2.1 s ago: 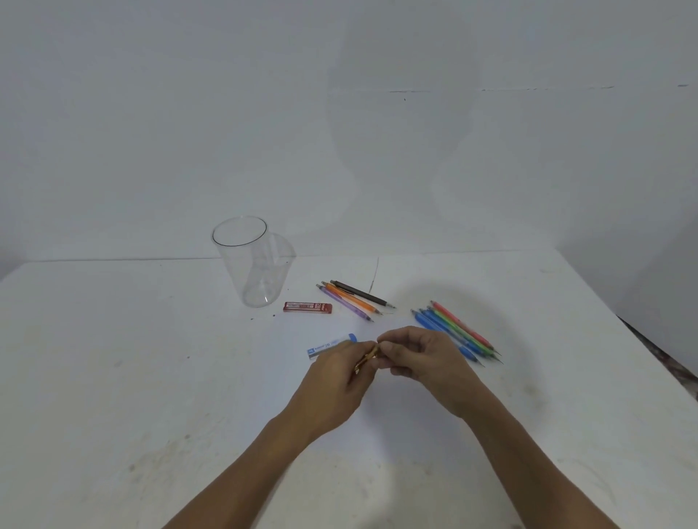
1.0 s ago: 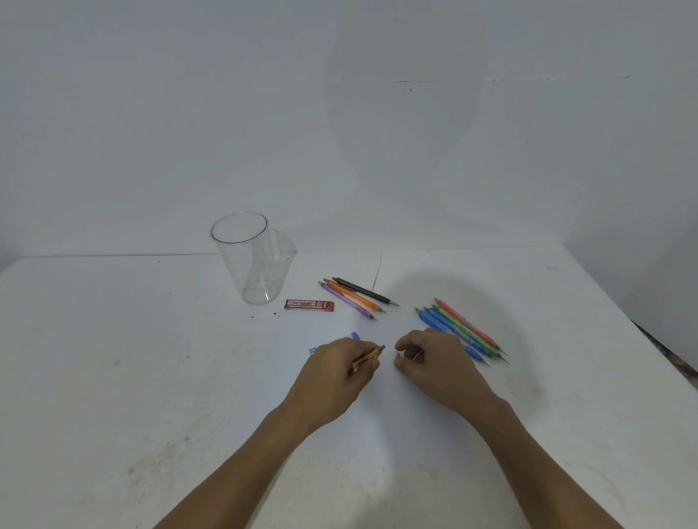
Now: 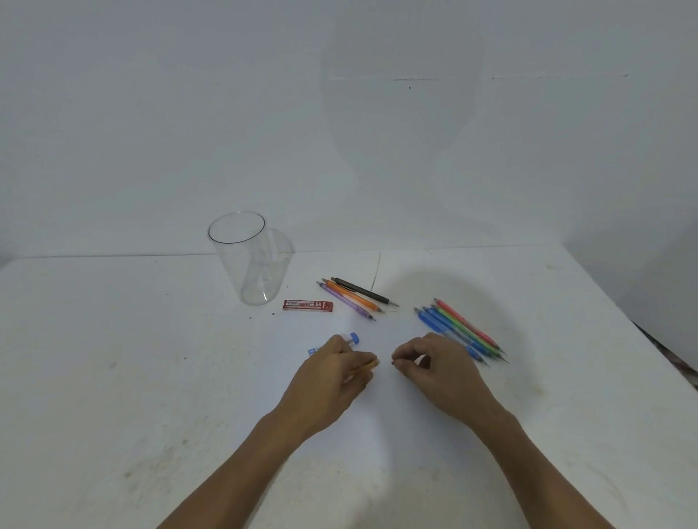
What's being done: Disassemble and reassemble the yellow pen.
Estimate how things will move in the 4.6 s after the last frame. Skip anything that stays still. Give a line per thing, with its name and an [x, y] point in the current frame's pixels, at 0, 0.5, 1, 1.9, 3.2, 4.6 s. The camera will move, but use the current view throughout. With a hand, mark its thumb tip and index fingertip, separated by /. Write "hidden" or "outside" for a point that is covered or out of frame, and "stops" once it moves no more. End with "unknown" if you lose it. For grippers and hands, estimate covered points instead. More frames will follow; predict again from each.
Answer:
yellow mechanical pencil: [368, 366] [365, 378] [342, 382] stops
blue-capped lead refill case: [346, 339] [346, 339] [347, 340] [360, 321] [363, 299] [363, 321]
left hand: [373, 368]/[378, 347] [379, 373]/[377, 357] [352, 336]/[348, 322] [370, 309]/[373, 303] [369, 290]/[370, 296] [366, 309]/[371, 307]
right hand: [397, 356]/[391, 351] [396, 365]/[391, 357] [396, 357]/[392, 348] [379, 306]/[376, 294] [387, 302]/[378, 297] [400, 282]/[397, 289]

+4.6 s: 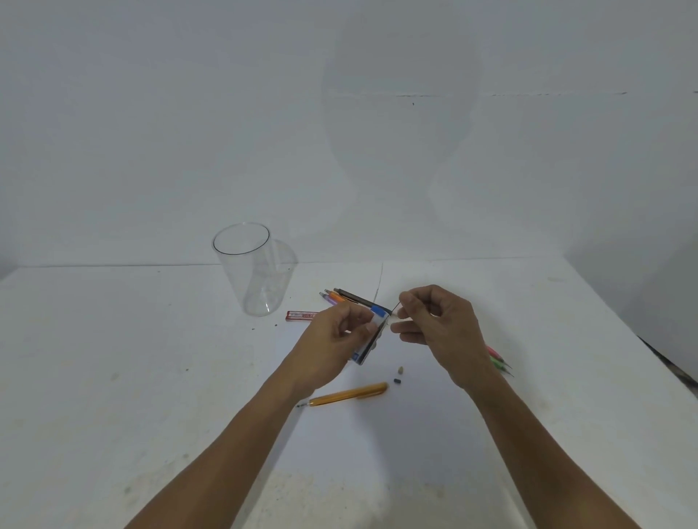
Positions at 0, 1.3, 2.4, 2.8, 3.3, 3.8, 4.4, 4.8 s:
blue-capped lead refill case: [370, 334] [369, 317] [366, 317] [365, 317] [359, 316] [355, 328] [358, 332] [365, 349]
thin pencil lead: [395, 308] hidden hidden [394, 306] [401, 302] [397, 317] [397, 321] [399, 323]
left hand: [371, 320]/[375, 319] [385, 314]/[385, 309] [381, 311]/[384, 317] [382, 312]/[385, 319] [371, 306]/[375, 317] [372, 322]/[371, 300] [370, 336]/[369, 301] [371, 350]/[371, 323]
right hand: [405, 295]/[402, 302] [402, 301]/[402, 289] [395, 305]/[388, 304] [403, 296]/[397, 297] [420, 290]/[411, 290] [415, 305]/[406, 304] [417, 308]/[408, 306] [416, 310]/[408, 309]

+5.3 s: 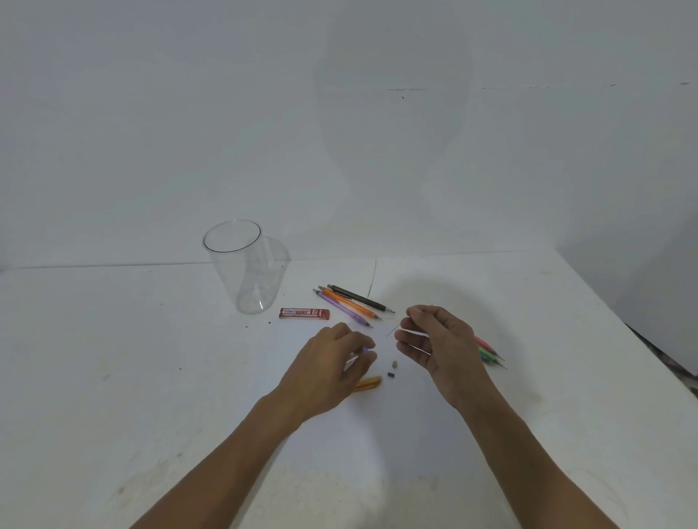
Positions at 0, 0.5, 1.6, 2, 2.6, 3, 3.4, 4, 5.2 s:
yellow mechanical pencil: [365, 385] [365, 385] [370, 383] [372, 332] [373, 316] [372, 320] [360, 322] [350, 324] [350, 323]
thin pencil lead: [395, 327] [393, 334] [391, 345] [394, 313] hidden hidden hidden hidden hidden
left hand: [374, 350]/[376, 339] [388, 339]/[386, 338] [372, 381]/[371, 369] [370, 334]/[373, 329] [369, 320]/[373, 311] [372, 321]/[378, 313] stops
right hand: [413, 311]/[406, 313] [404, 317]/[400, 319] [398, 336]/[395, 335] [411, 312]/[405, 310] [392, 308]/[389, 302] stops

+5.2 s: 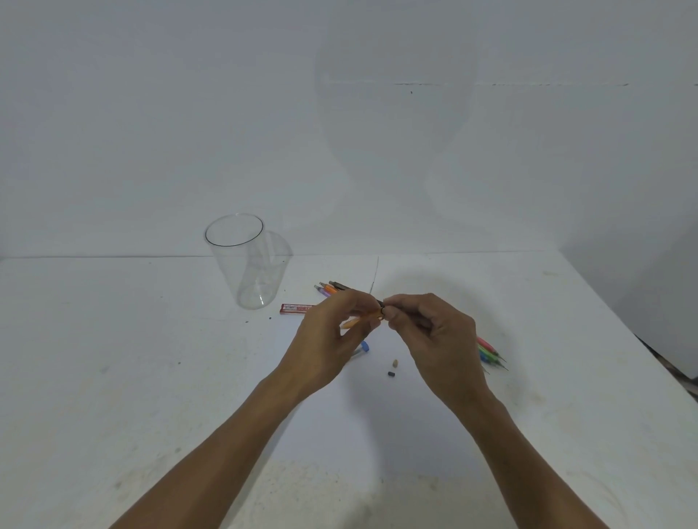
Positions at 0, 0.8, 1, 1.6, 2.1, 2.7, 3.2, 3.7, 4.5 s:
yellow mechanical pencil: [353, 322] [376, 325] [375, 344] [374, 350] [381, 344] [382, 342] [377, 345] [373, 347] [381, 342]
small translucent yellowish pencil cap: [395, 363] [395, 363] [395, 363] [395, 363] [395, 363] [395, 363] [395, 363] [391, 360] [389, 335]
small dark pencil eraser plug: [392, 374] [392, 374] [392, 368] [392, 350] [392, 335] [389, 336] [385, 338] [381, 340] hidden
left hand: [377, 317]/[378, 309] [377, 324]/[380, 320] [377, 342]/[374, 337] [376, 349]/[373, 343] [379, 342]/[381, 339] [378, 343]/[382, 340] [375, 344]/[375, 340] [373, 345]/[372, 341] [378, 343]/[381, 338]
right hand: [393, 310]/[389, 301] [391, 344]/[388, 337] [388, 362]/[384, 355] [386, 359]/[384, 356] [400, 325]/[392, 322] [399, 334]/[391, 331] [400, 333]/[395, 325] [388, 355]/[387, 349] [393, 334]/[388, 328]

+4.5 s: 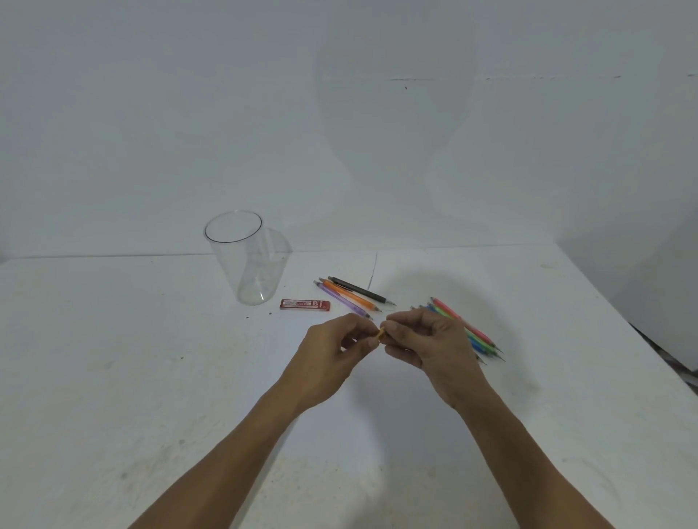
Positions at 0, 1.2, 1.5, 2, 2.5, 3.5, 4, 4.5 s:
yellow mechanical pencil: [378, 334] [420, 330] [418, 328] [420, 328] [421, 328] [427, 324] [429, 317] [407, 309]
left hand: [376, 334]/[379, 330] [356, 333]/[381, 356] [355, 331]/[380, 354] [359, 332]/[383, 354] [360, 333]/[383, 355] [377, 342]/[390, 353] [400, 344]/[401, 345] [386, 332]/[383, 322]
right hand: [390, 326]/[386, 320] [462, 293]/[449, 306] [461, 293]/[449, 305] [463, 293]/[452, 304] [463, 295]/[453, 305] [471, 293]/[445, 292] [416, 288]/[418, 285] [406, 306]/[414, 308]

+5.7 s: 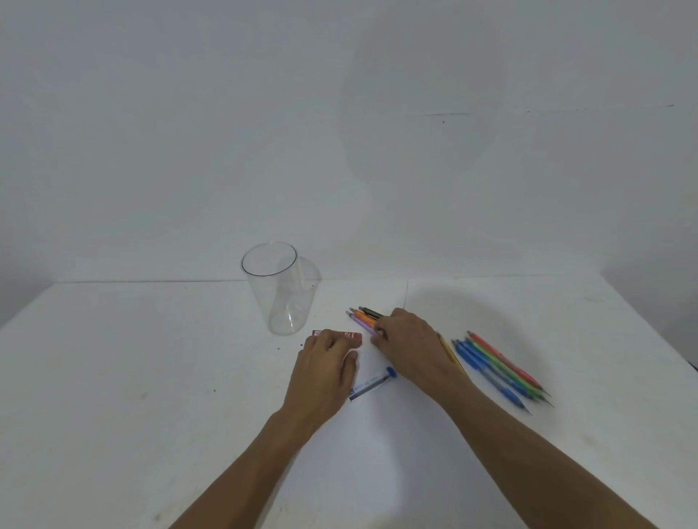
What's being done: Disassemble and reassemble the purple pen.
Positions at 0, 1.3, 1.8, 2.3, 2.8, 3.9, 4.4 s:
purple mechanical pencil: [365, 325] [400, 385] [397, 395] [380, 399] [385, 403] [388, 418] [368, 430]
blue-capped lead refill case: [371, 383] [371, 383] [371, 383] [371, 383] [371, 383] [371, 383] [395, 395]
left hand: [351, 352]/[357, 342] [409, 380]/[408, 366] [414, 391]/[415, 373] [401, 391]/[398, 377] [404, 400]/[398, 380] [405, 427]/[400, 394] [388, 369]/[381, 351]
right hand: [372, 329]/[377, 323] [417, 378]/[413, 371] [418, 388]/[412, 377] [426, 390]/[425, 383] [427, 398]/[425, 389] [426, 399]/[425, 385] [426, 379]/[425, 368]

